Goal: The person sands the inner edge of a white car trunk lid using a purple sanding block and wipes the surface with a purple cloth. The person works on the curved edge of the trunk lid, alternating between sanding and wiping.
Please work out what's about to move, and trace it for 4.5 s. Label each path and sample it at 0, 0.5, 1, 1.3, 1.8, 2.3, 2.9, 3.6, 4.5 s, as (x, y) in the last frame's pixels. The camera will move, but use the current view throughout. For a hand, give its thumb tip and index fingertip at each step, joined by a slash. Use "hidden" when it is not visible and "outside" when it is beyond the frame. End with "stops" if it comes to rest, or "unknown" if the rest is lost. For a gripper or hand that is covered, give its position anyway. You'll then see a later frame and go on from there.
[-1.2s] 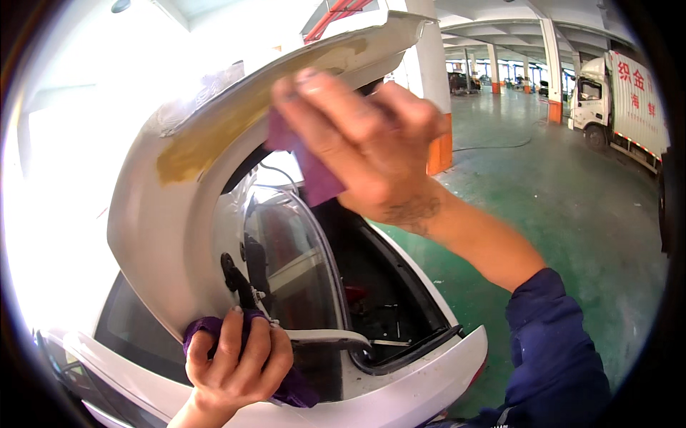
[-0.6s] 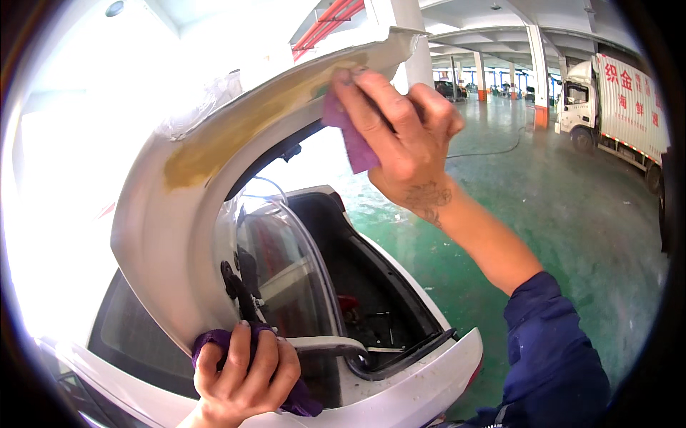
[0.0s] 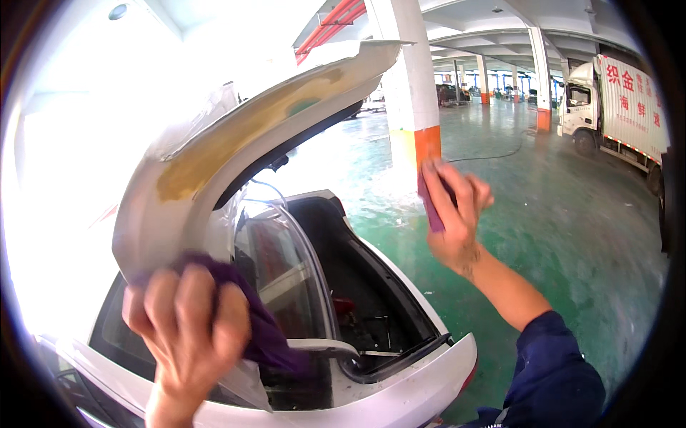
purple sandpaper: (432, 199) (424, 264) (416, 332) hidden hidden hidden hidden hidden hidden
purple cloth: (236, 310) (372, 134) (271, 349) (441, 408) (532, 409) (531, 415) outside hidden hidden
white car trunk lid: (209, 171) (209, 171) (209, 171) (209, 171) (205, 167) (344, 171) (404, 278) (460, 300) (460, 300)
left hand: (216, 298)/(223, 289) (405, 100)/(416, 92) (243, 322)/(232, 313) (467, 413)/(457, 384) (127, 152)/(150, 132) (327, 133)/(294, 133) (444, 285)/(436, 272) outside unknown
right hand: (431, 199)/(426, 167) (422, 268)/(414, 246) (415, 343)/(405, 320) (418, 426)/(426, 384) (529, 408)/(532, 405) (524, 417)/(525, 413) outside unknown

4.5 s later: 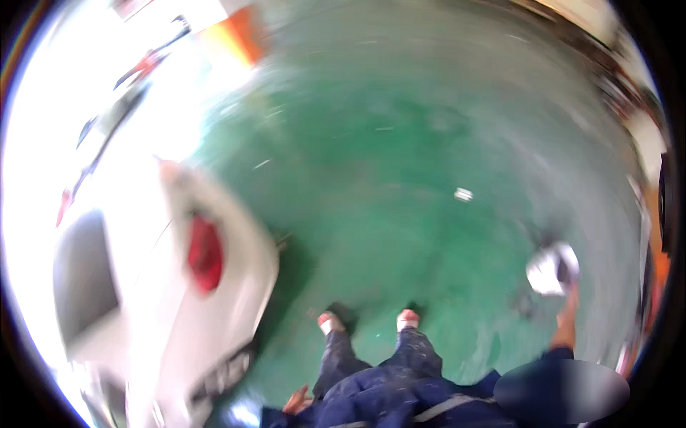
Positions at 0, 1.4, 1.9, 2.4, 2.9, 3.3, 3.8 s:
clear plastic seat cover: hidden hidden (119, 399) (119, 399) (125, 369) (118, 371) (113, 361)
left hand: (323, 387)/(318, 383) outside outside outside outside outside (150, 411)/(154, 412)
right hand: (546, 266)/(545, 261) (244, 406)/(245, 399) (182, 427)/(186, 422) (147, 414)/(147, 411) (149, 389)/(149, 384) (138, 389)/(137, 386) (130, 379)/(128, 376)

